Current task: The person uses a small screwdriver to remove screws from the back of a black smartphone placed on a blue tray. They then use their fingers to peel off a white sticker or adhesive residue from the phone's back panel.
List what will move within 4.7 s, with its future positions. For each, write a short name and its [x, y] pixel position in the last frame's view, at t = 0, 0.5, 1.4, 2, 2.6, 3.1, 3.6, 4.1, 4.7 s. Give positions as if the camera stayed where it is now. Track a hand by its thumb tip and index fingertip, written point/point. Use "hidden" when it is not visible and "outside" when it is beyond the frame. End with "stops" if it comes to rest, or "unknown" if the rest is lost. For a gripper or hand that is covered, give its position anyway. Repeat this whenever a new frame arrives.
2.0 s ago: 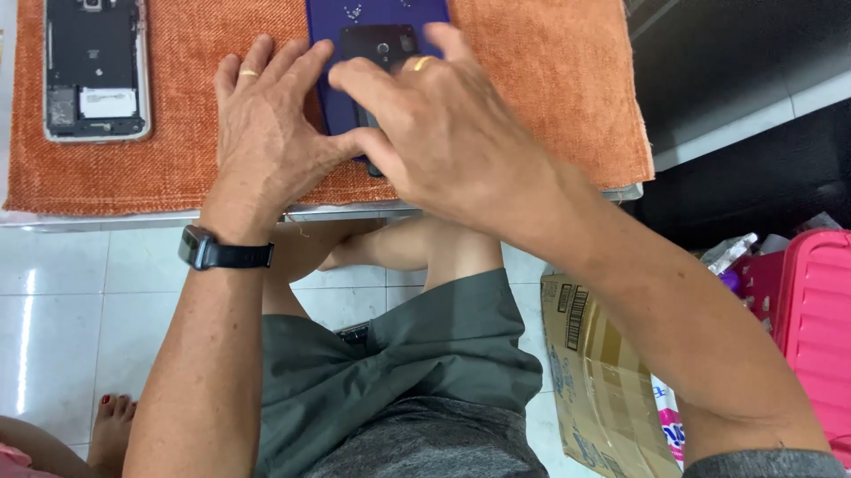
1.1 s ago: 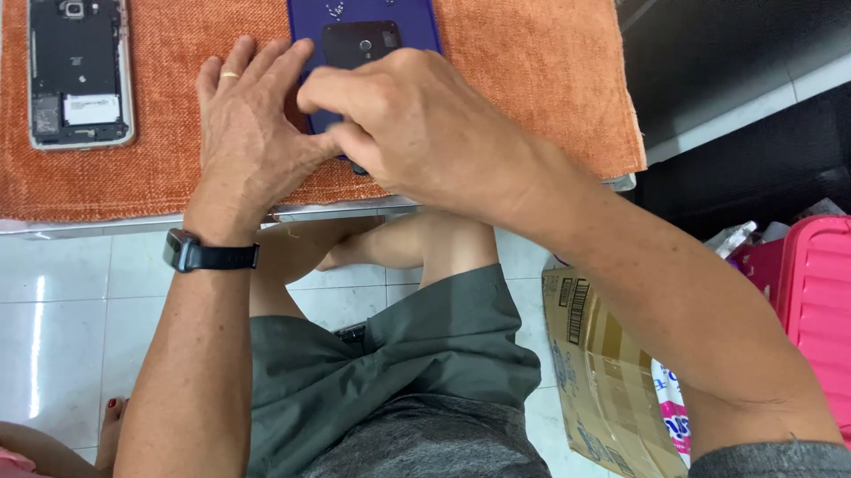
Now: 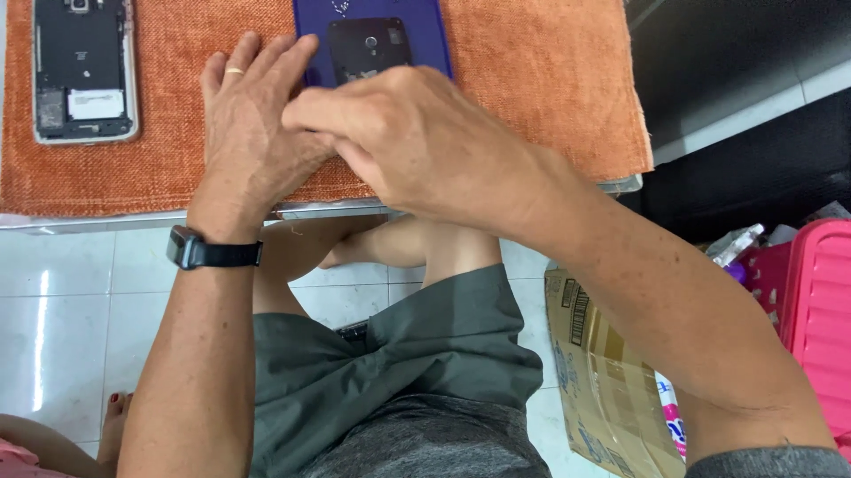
right hand: [332, 132]/[295, 119] [337, 128]/[306, 119] [345, 122]/[313, 117] [330, 129]/[299, 98] [359, 109]/[318, 91] [356, 111]/[305, 89] [344, 112]/[275, 71] [348, 101]/[310, 80] [351, 96]/[334, 86]

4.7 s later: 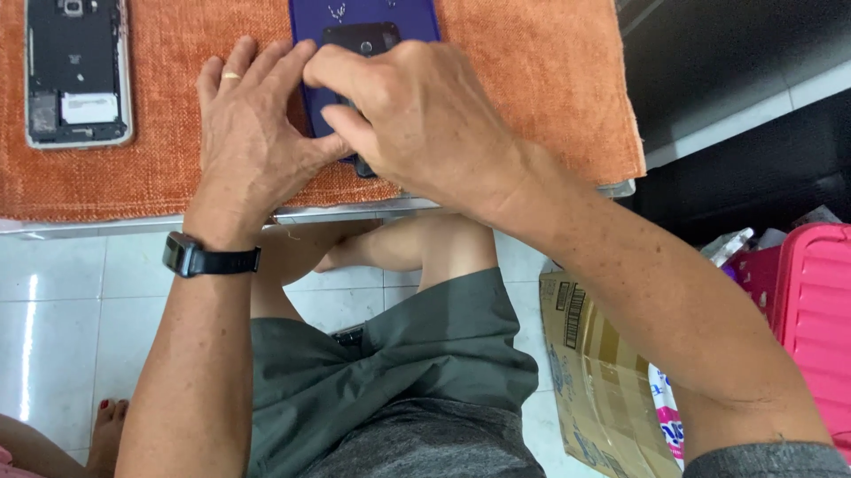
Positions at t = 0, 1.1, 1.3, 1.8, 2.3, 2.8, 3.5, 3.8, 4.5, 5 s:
small brass screwdriver: hidden [369, 129] [369, 128] [369, 125] [369, 123] [369, 122] [368, 121] [377, 113] [402, 91] [389, 103]
left hand: [361, 127]/[310, 46] [363, 128]/[306, 49] [355, 128]/[310, 50] [362, 126]/[307, 48] [360, 127]/[307, 50] [359, 128]/[308, 48] [355, 124]/[305, 53] [306, 146]/[312, 204] [339, 161]/[342, 152] [335, 154]/[368, 130]
right hand: [346, 104]/[329, 93] [355, 119]/[278, 99] [345, 107]/[335, 86] [353, 110]/[312, 94] [351, 112]/[302, 90] [340, 106]/[323, 80] [358, 116]/[314, 92] [359, 112]/[325, 85] [392, 97]/[356, 60] [373, 101]/[348, 85]

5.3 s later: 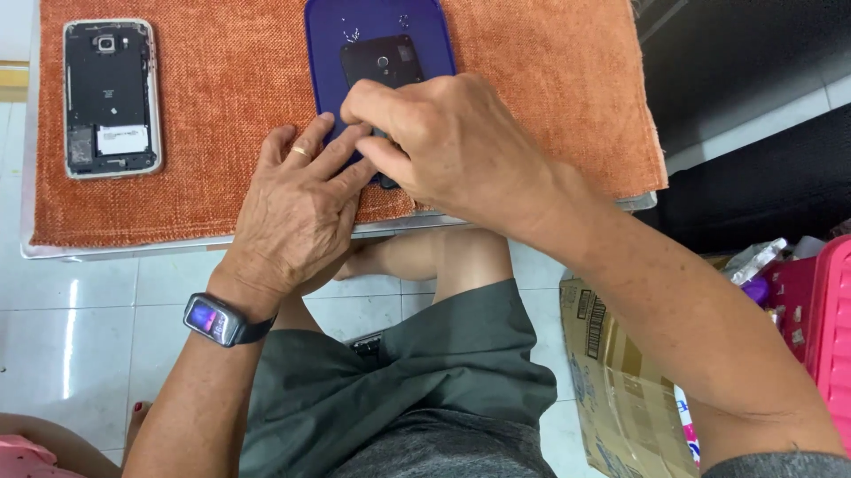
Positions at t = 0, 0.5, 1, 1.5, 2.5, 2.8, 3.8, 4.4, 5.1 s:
right hand: [371, 129]/[360, 126] [382, 129]/[341, 130] [369, 127]/[352, 127] [362, 124]/[361, 121] [380, 123]/[359, 120] [377, 135]/[338, 121] [372, 138]/[319, 134] [376, 139]/[313, 139] [366, 121]/[357, 114]

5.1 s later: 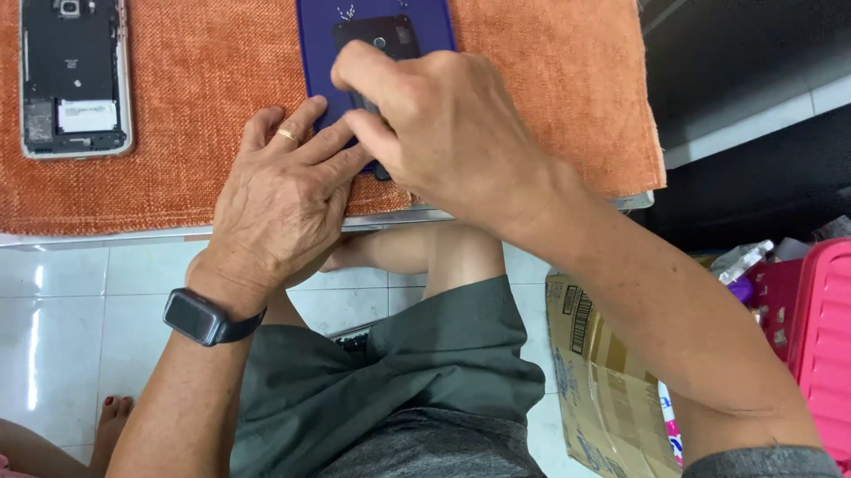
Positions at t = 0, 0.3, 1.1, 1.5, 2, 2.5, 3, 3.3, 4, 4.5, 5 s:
small brass screwdriver: hidden [388, 117] hidden hidden hidden [395, 134] [394, 128] [394, 124] [399, 136] [395, 131] [391, 126]
right hand: [364, 106]/[355, 98] [368, 106]/[356, 99] [372, 124]/[336, 118] [378, 107]/[360, 101] [378, 121]/[343, 117] [377, 119]/[342, 109] [370, 108]/[363, 102] [370, 112]/[363, 101] [371, 121]/[341, 100] [369, 133]/[314, 122] [373, 121]/[362, 104]

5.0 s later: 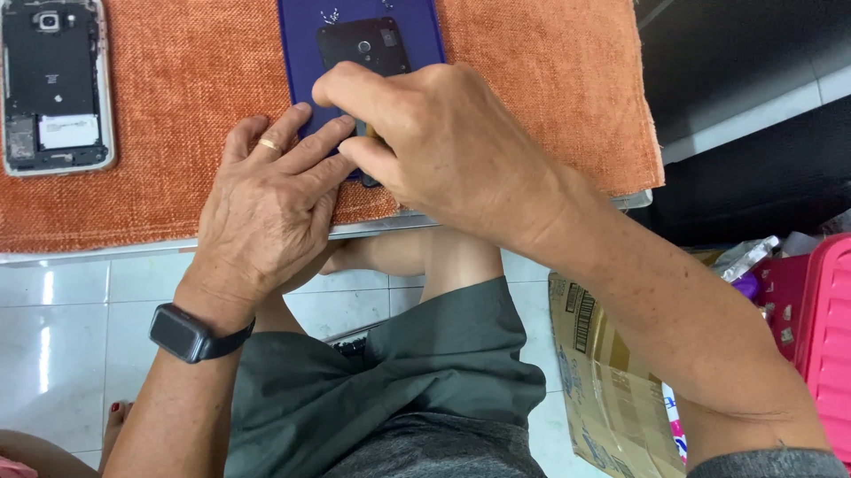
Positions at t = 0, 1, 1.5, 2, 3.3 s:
small brass screwdriver: [372, 133] [590, 74] [558, 75] [588, 57] outside
left hand: [333, 168]/[359, 150] [332, 173]/[355, 151] [179, 383]/[184, 383] [244, 361]/[265, 310] [347, 178]/[365, 146]
right hand: [353, 128]/[339, 111] [611, 54]/[611, 44] [593, 63]/[598, 51] [614, 65]/[621, 53] outside

